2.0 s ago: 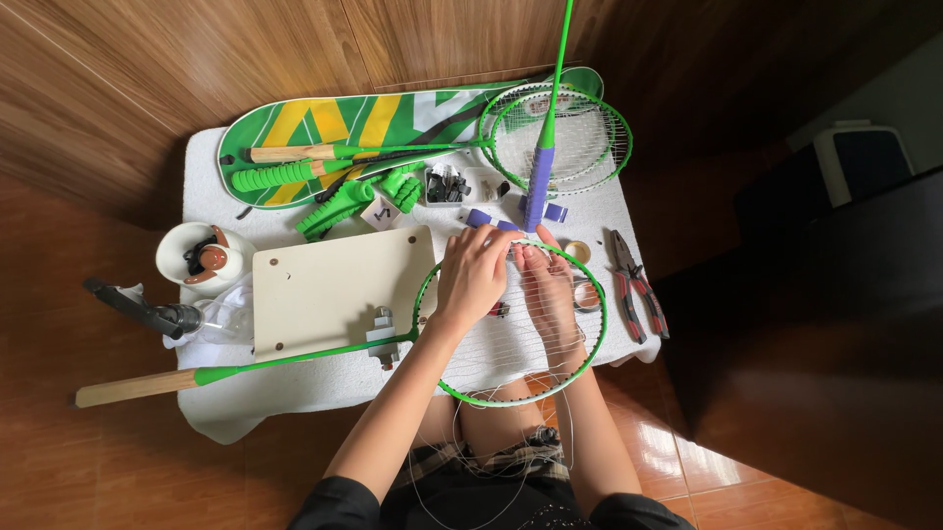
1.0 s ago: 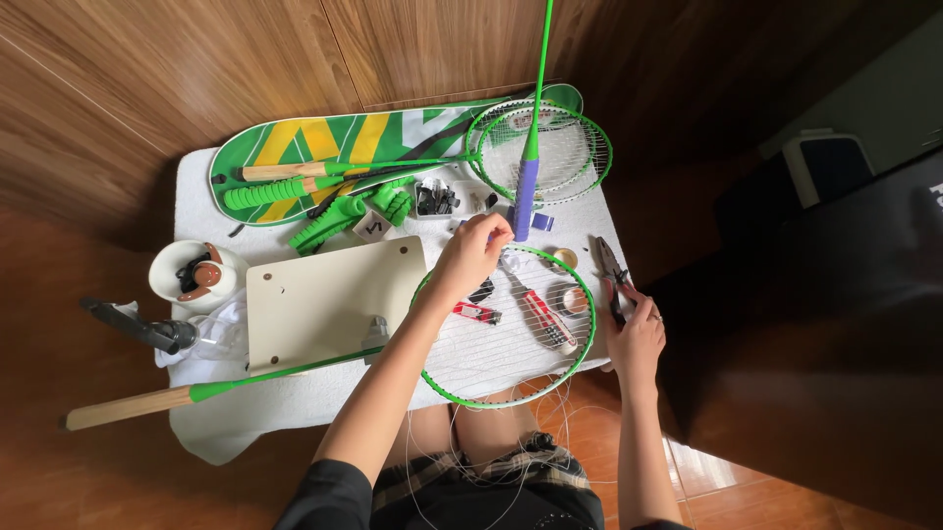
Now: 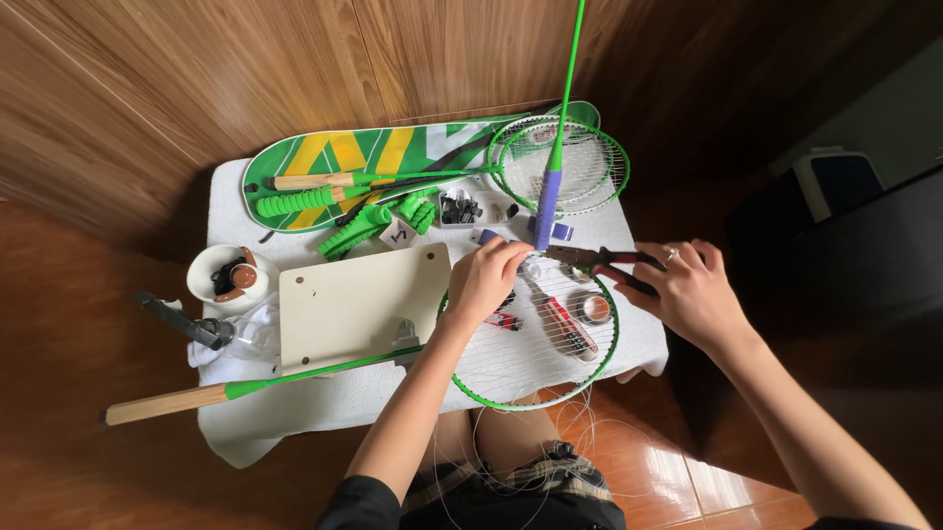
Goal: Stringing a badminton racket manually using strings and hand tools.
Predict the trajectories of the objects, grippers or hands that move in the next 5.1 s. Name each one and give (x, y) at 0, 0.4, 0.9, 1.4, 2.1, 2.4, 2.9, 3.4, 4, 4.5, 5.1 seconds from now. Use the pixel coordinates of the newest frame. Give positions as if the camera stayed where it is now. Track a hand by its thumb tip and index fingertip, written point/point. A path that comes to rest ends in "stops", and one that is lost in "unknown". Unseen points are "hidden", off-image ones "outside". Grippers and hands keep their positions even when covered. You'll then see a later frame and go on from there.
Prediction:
red and black pliers: (597, 261) (587, 252) (585, 248) (595, 250) (584, 263) (590, 291) (581, 296) (633, 287) (625, 310) (619, 346) (619, 346)
left hand: (523, 255)/(529, 248) (521, 255)/(526, 248) (518, 258)/(529, 247) (519, 259)/(533, 246) (519, 258)/(532, 249) (520, 258)/(535, 248) (520, 258)/(532, 251) (516, 258)/(523, 260) (512, 242)/(516, 250) (487, 253)/(490, 242) (475, 267)/(470, 279)
right hand: (625, 290)/(636, 269) (617, 282)/(632, 263) (619, 277)/(631, 255) (622, 279)/(632, 260) (606, 287)/(606, 291) (605, 297)/(582, 306) (588, 305)/(569, 318) (646, 314)/(633, 318) (616, 339)/(634, 324) (658, 365)/(674, 358) (539, 281)/(537, 270)

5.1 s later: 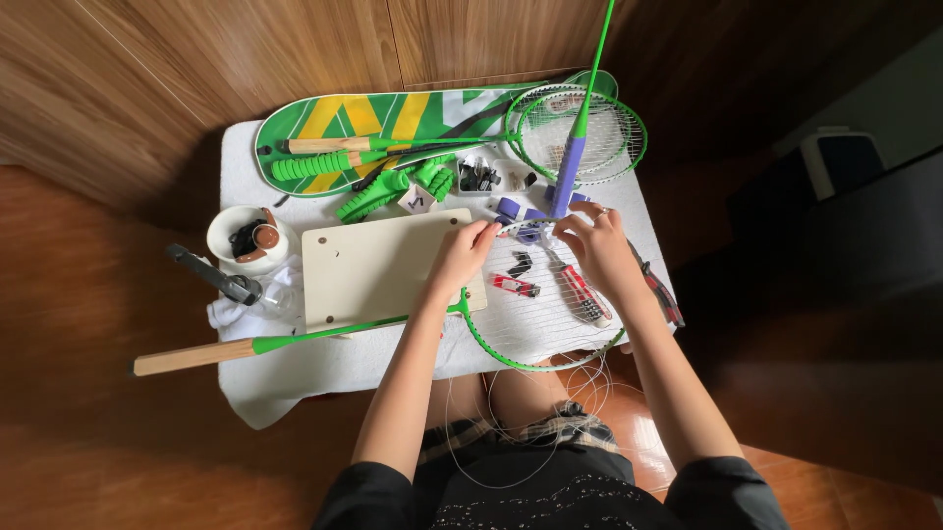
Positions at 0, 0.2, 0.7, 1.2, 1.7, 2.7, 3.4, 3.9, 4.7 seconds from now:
left hand: (496, 227)/(490, 240) (495, 228)/(491, 238) (494, 227)/(489, 238) (494, 228)/(488, 236) (507, 234)/(497, 232) (510, 239)/(500, 251) (516, 242)/(507, 265) (510, 240)/(505, 259) (517, 246)/(505, 265)
right hand: (559, 240)/(558, 230) (559, 237)/(557, 225) (564, 236)/(559, 228) (554, 238)/(554, 238) (549, 238)/(550, 238) (552, 234)/(548, 244) (541, 250)/(546, 258) (544, 253)/(542, 252) (545, 243)/(548, 221)

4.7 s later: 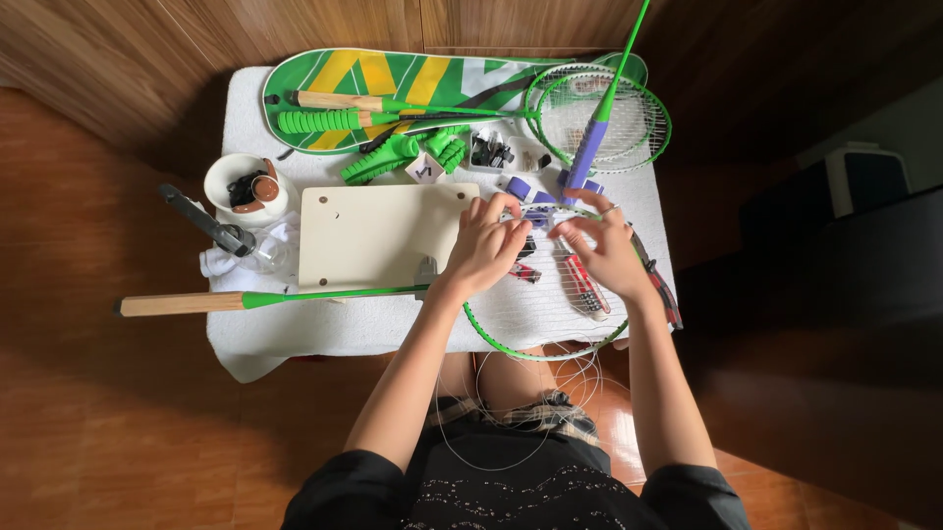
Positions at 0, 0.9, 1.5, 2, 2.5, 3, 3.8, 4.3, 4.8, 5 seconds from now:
left hand: (528, 228)/(514, 247) (523, 223)/(516, 241) (522, 226)/(511, 255) (514, 225)/(510, 254) (521, 230)/(513, 248) (519, 232)/(509, 258) (522, 233)/(513, 244) (521, 236)/(508, 255) (511, 230)/(499, 263) (514, 236)/(500, 255)
right hand: (557, 229)/(562, 206) (561, 232)/(561, 255) (602, 230)/(597, 229) (576, 248)/(575, 247) (572, 249)/(579, 249) (576, 246)/(580, 239) (567, 271)/(573, 261) (573, 258)/(577, 247) (564, 271)/(572, 267) (562, 274)/(569, 269)

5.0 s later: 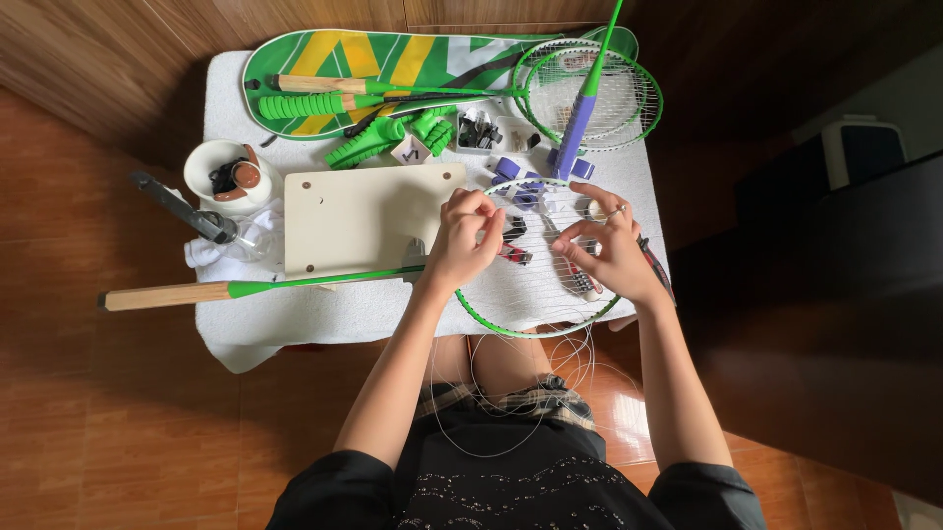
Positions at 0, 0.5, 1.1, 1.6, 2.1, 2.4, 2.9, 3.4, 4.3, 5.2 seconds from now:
left hand: (503, 217)/(490, 238) (516, 231)/(500, 252) (498, 221)/(492, 260) (491, 215)/(490, 255) (507, 226)/(506, 241) (512, 234)/(495, 271) (491, 219)/(485, 262) (480, 213)/(507, 246) (488, 218)/(480, 268) (505, 240)/(497, 280)
right hand: (553, 254)/(560, 249) (564, 248)/(561, 240) (611, 233)/(610, 223) (580, 238)/(584, 241) (567, 248)/(577, 247) (566, 251)/(575, 250) (565, 253)/(569, 250) (555, 263)/(561, 260) (563, 256)/(564, 257) (557, 263)/(562, 272)

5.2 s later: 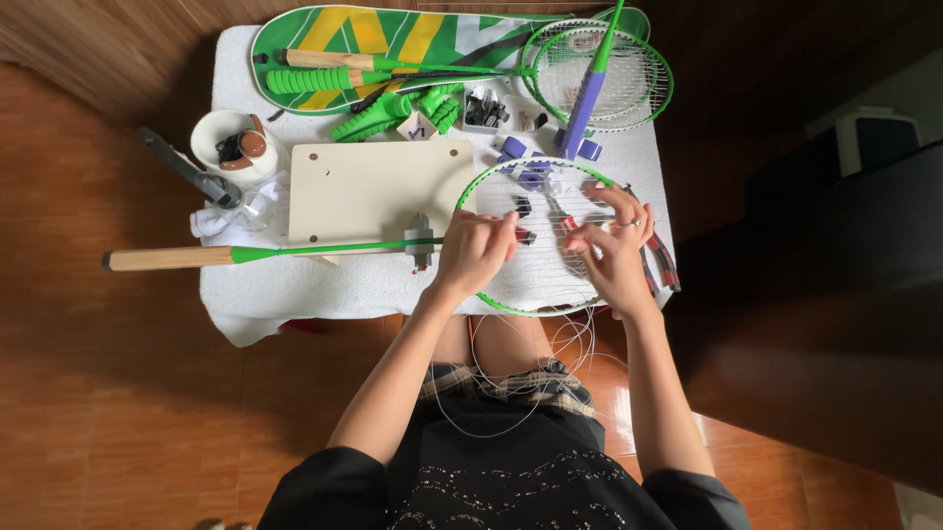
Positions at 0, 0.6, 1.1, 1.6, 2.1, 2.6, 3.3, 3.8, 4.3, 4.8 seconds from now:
left hand: (513, 217)/(504, 259) (495, 211)/(498, 256) (514, 221)/(515, 240) (505, 221)/(493, 271) (490, 210)/(495, 268) (522, 234)/(512, 274) (479, 214)/(486, 273) (487, 216)/(510, 262) (503, 237)/(489, 283) (485, 227)/(481, 279)
right hand: (565, 243)/(569, 252) (561, 244)/(555, 249) (551, 256)/(556, 256) (592, 244)/(585, 230) (553, 267)/(554, 260) (568, 258)/(571, 257) (566, 264)/(563, 258) (557, 269)/(560, 265) (577, 259)/(577, 247) (587, 274)/(586, 275)

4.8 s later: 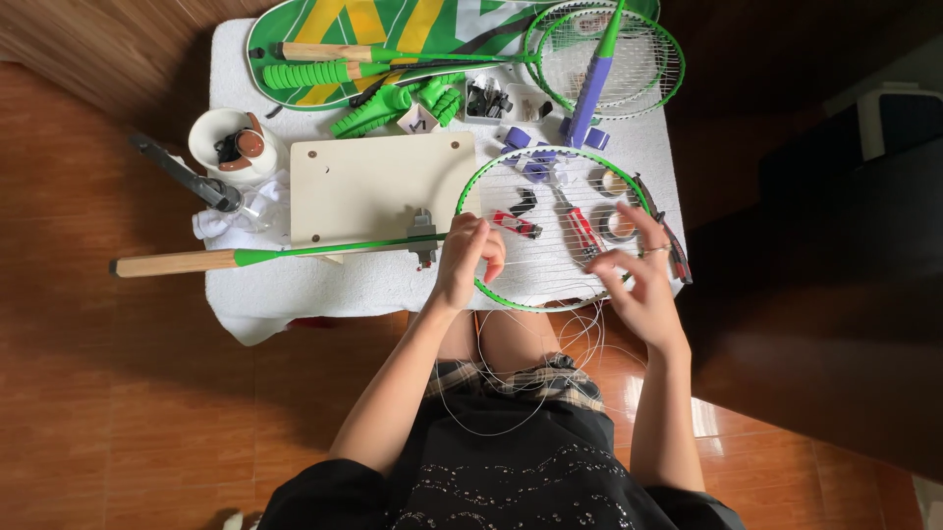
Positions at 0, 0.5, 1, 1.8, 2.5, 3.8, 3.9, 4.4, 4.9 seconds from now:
white racket string: (544, 258) (544, 258) (547, 261) (545, 264) (555, 266) (544, 266) (545, 266) (545, 266) (557, 272)
left hand: (484, 224)/(482, 278) (490, 220)/(511, 260) (502, 243)/(499, 291) (481, 240)/(474, 289) (529, 272)/(532, 288) (493, 259)/(502, 288) (485, 256)/(506, 281) (520, 307)/(505, 243) (551, 297)/(534, 306)
right hand: (591, 271)/(590, 271) (560, 268)/(567, 263) (592, 256)/(586, 252) (612, 267)/(614, 270) (586, 277)/(588, 276) (587, 282)/(587, 273) (580, 287)/(581, 278) (593, 277)/(590, 276) (596, 282)/(594, 284)

